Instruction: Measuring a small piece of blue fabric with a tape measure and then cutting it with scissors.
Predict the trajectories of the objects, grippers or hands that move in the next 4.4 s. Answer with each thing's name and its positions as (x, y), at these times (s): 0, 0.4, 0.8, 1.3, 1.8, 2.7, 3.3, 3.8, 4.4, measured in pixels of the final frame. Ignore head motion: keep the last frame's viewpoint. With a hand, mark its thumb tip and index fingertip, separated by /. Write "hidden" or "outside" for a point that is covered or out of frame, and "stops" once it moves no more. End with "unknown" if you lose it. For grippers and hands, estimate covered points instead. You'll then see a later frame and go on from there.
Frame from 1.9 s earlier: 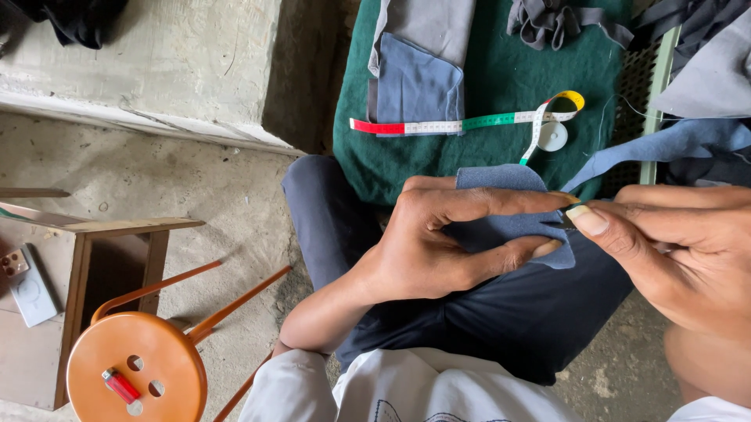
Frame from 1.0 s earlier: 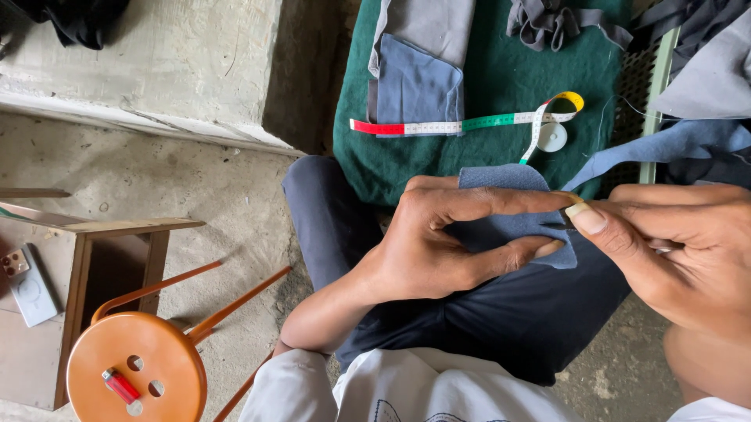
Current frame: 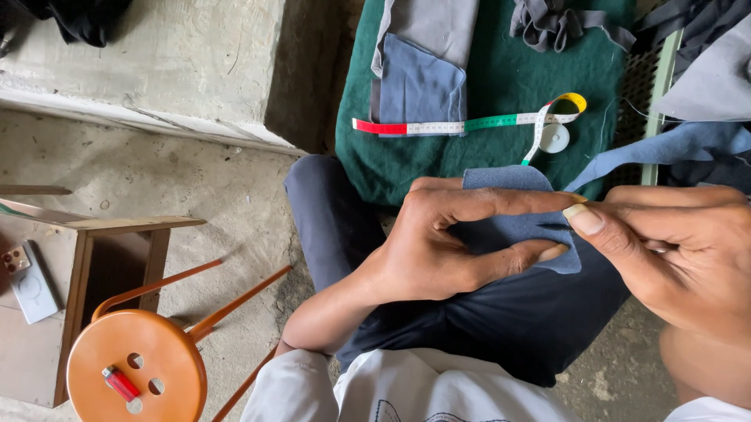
right hand: (577, 211)/(585, 248) (576, 212)/(579, 239) (577, 210)/(601, 258) (580, 207)/(588, 244) (582, 204)/(604, 250) (581, 203)/(654, 268) (575, 206)/(619, 257) (572, 207)/(627, 263) (572, 210)/(614, 263)

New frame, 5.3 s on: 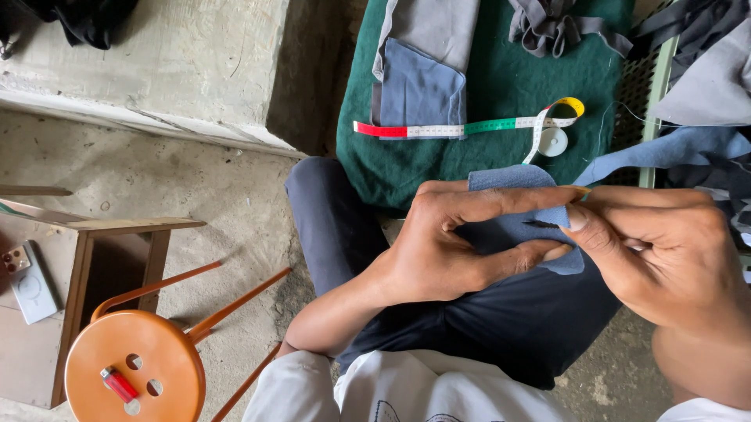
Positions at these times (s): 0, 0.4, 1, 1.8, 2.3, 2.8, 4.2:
small blue fabric piece: (519, 220) (516, 220) (517, 222) (504, 207) (504, 210) (491, 216) (510, 218)
small metal thread scissors: (554, 225) (552, 224) (553, 225) (609, 224) (613, 222) (616, 221) (596, 224)
left hand: (560, 257)/(569, 191) (558, 258)/(567, 189) (558, 260)/(570, 188) (540, 231)/(546, 176) (519, 230)/(529, 188) (518, 240)/(532, 195) (535, 252)/(550, 195)
right hand: (568, 213)/(605, 258) (566, 208)/(605, 257) (568, 213)/(591, 248) (560, 220)/(573, 227) (566, 213)/(571, 217) (587, 207)/(573, 213) (562, 209)/(576, 240)

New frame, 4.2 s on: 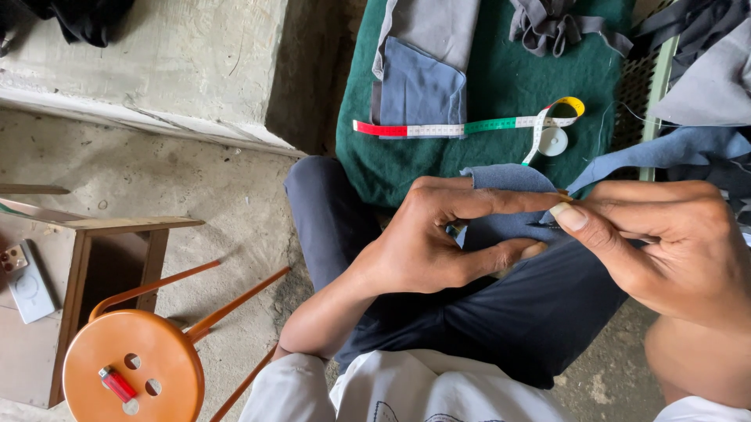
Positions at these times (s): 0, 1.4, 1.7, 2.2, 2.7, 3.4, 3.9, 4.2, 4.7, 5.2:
right hand: (564, 210)/(578, 241) (563, 206)/(590, 242) (561, 206)/(603, 249) (561, 207)/(592, 246) (566, 208)/(572, 229) (558, 208)/(599, 249) (559, 207)/(606, 251) (564, 210)/(585, 244) (554, 211)/(595, 250) (557, 214)/(585, 249)

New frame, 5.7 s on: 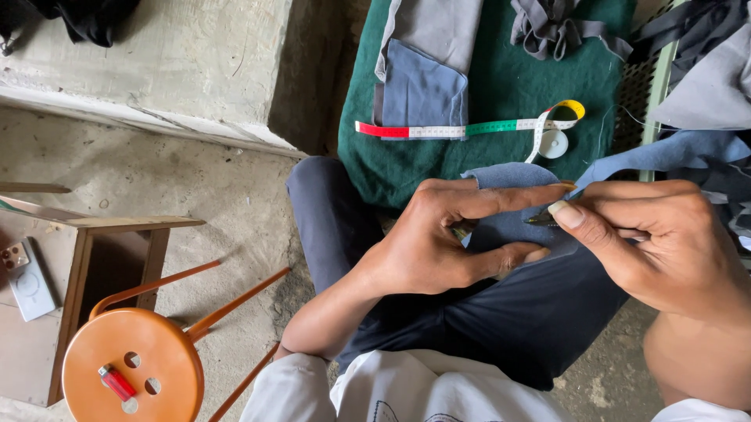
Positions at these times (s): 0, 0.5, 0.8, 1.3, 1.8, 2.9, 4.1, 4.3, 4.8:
small blue fabric piece: (513, 216) (514, 217) (514, 216) (513, 216) (528, 225) stops
small metal thread scissors: (595, 224) (591, 225) (592, 225) (589, 223) (618, 228) (608, 231) (597, 233) stops
left hand: (543, 257)/(559, 187) (548, 259)/(565, 185) (548, 258)/(564, 186) (543, 257)/(559, 183) (519, 243)/(535, 192) (524, 248)/(545, 206) (533, 254)/(555, 206) stops
right hand: (562, 210)/(585, 243) (555, 212)/(606, 251) (557, 211)/(603, 252) (568, 240)/(565, 214) (567, 235)/(582, 222) (583, 216)/(604, 253) (565, 213)/(615, 264) (562, 218)/(607, 265) (561, 216)/(602, 261)

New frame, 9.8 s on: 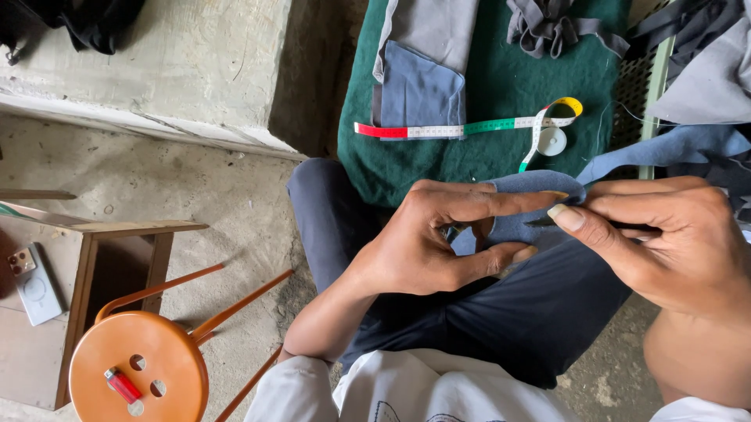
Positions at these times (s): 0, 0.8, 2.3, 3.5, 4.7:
right hand: (557, 211)/(596, 247) (554, 210)/(609, 252) (563, 212)/(607, 252) (552, 218)/(613, 257) (549, 220)/(585, 251)

